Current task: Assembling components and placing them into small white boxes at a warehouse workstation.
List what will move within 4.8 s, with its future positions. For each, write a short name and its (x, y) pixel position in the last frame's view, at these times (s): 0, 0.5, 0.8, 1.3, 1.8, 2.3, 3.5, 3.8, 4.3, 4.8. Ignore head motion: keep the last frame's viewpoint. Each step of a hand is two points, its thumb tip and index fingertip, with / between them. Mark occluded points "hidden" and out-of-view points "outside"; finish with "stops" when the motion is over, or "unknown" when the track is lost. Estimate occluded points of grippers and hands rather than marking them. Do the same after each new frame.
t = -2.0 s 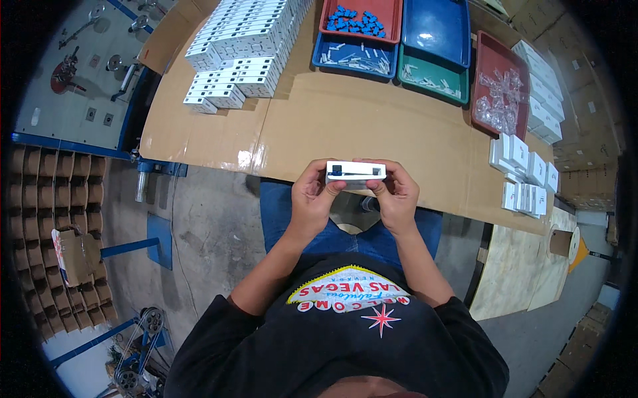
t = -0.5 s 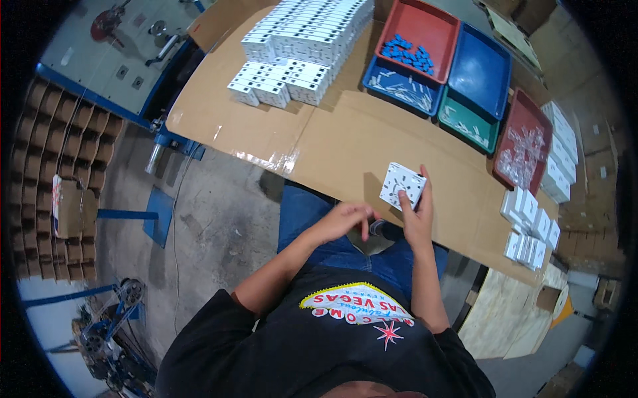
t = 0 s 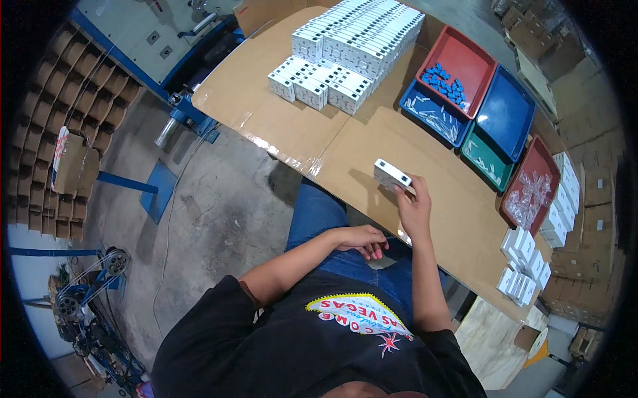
small white printed box: (393, 177) (348, 119) (343, 106) (338, 102) stops
small white printed box: (506, 282) (506, 282) (506, 282) (506, 282) (506, 282) (506, 282) (516, 276) (490, 239) (432, 216) (435, 229)
left hand: (384, 240)/(386, 249) (386, 229)/(390, 243) (386, 226)/(391, 243) (385, 222)/(389, 242) (377, 225)/(383, 242) (371, 233)/(372, 245) (402, 248)/(404, 254) (444, 221)/(447, 238) (421, 204)/(433, 190) (424, 245)/(430, 196)
right hand: (396, 186)/(402, 175) (354, 126)/(364, 122) (350, 116)/(362, 112) (346, 111)/(359, 114) (389, 155)/(393, 157) (485, 265)/(490, 262) (505, 282)/(525, 289) (471, 255)/(504, 242) (422, 243)/(453, 207) (426, 231)/(441, 205)

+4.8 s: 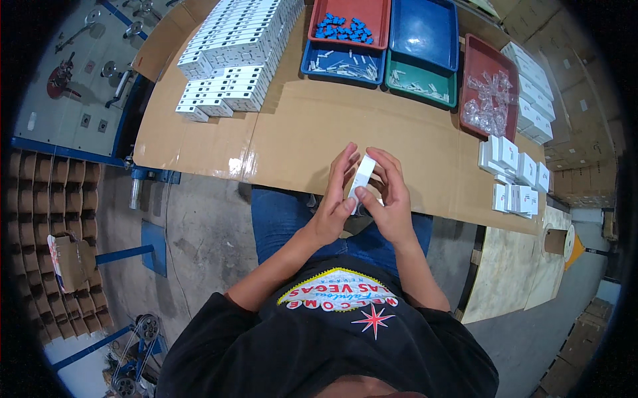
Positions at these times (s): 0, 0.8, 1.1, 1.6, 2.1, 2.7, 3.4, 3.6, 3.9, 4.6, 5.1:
small white printed box: (361, 182) (354, 189) (354, 189) (349, 190) (345, 175) (342, 185) (344, 184) (349, 186) stops
left hand: (353, 204)/(352, 148) (348, 234)/(346, 161) (355, 238)/(343, 167) (350, 229)/(343, 170) (322, 161)/(356, 163) (311, 161)/(360, 181) (329, 169)/(347, 168) (333, 171)/(353, 173) (342, 178)/(365, 178) (343, 184)/(366, 185) (343, 184)/(365, 186)
right hand: (360, 186)/(368, 152) (346, 231)/(351, 172) (353, 229)/(351, 174) (356, 217)/(350, 170) (360, 218)/(353, 174) (349, 221)/(345, 180) (336, 211)/(349, 173) (339, 207)/(348, 168) (345, 204)/(346, 170) (350, 206)/(346, 176) (355, 203)/(346, 176)

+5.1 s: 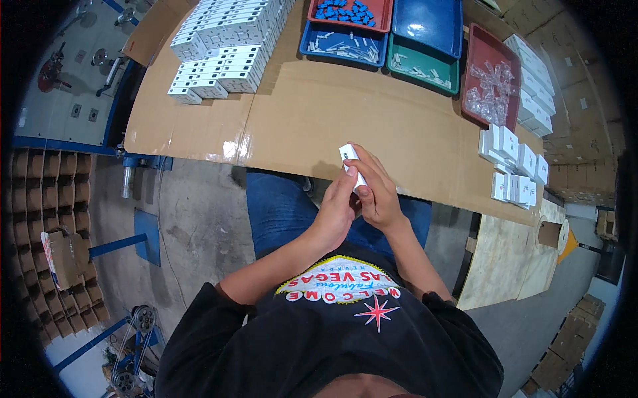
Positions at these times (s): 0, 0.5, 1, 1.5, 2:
small white printed box: (353, 168) (352, 171) (353, 176) (350, 177) (341, 175)
left hand: (345, 167)/(366, 169) (347, 161)/(353, 151) (341, 167)/(365, 170) (342, 171)/(358, 165) (358, 213)/(321, 145)
right hand: (358, 186)/(349, 159) (359, 185)/(358, 141) (342, 209)/(348, 157) (357, 211)/(351, 156) (353, 200)/(339, 157)

